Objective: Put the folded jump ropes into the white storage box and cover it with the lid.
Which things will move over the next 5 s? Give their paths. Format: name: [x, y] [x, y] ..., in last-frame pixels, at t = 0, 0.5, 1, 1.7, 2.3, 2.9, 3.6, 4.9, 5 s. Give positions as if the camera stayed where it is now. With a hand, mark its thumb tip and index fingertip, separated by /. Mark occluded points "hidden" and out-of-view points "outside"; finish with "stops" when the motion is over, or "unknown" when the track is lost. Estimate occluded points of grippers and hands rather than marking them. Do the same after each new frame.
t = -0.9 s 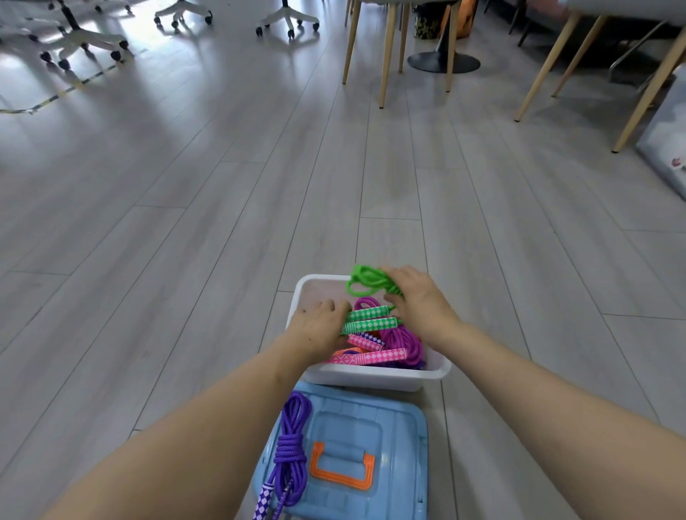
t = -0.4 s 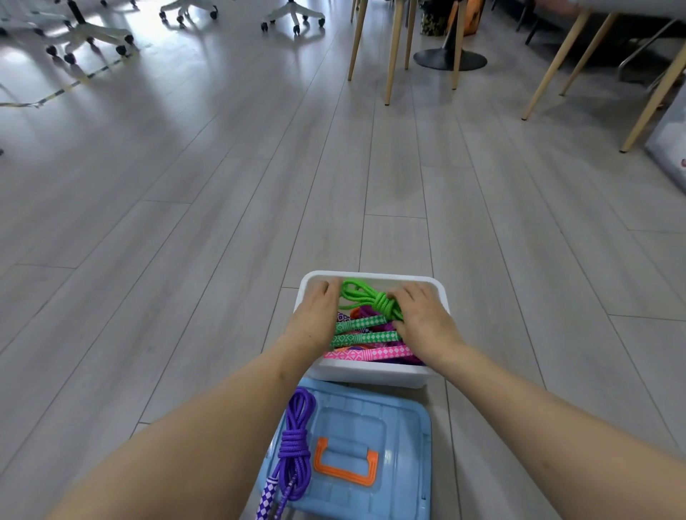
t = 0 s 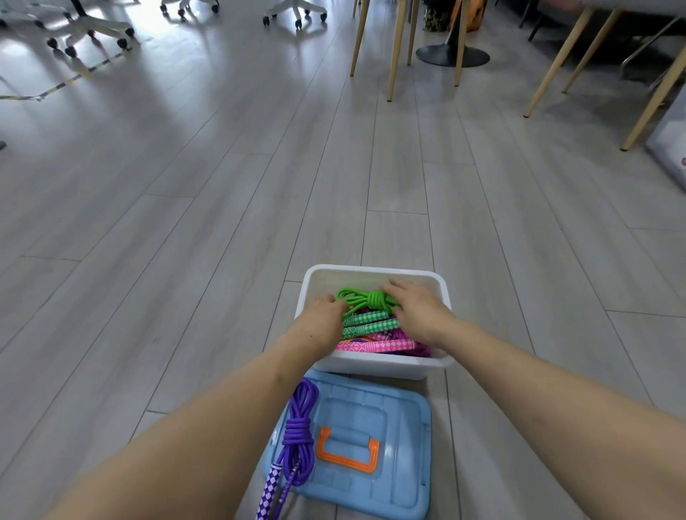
purple jump rope: [295, 445] [294, 462] [317, 477] [384, 311] [442, 259] [396, 311] [377, 346] hidden hidden
blue lid with orange handle: [350, 442] [350, 442] [350, 442] [350, 442] [350, 442] [350, 442] [350, 442] [380, 296] [378, 308]
left hand: [332, 318]/[343, 307] [296, 410]/[281, 412] [329, 458]/[326, 449] [380, 326]/[378, 312] [356, 304]/[350, 294] [341, 329]/[351, 315] [327, 331]/[335, 324] [302, 304]/[297, 282] [312, 309]/[306, 304]
right hand: [400, 307]/[382, 281] [360, 374]/[342, 373] [357, 382]/[341, 387] [371, 257]/[364, 277] [455, 214]/[446, 232] [400, 321]/[401, 297] [417, 344]/[404, 333] [453, 331]/[455, 305] [440, 324]/[446, 307]

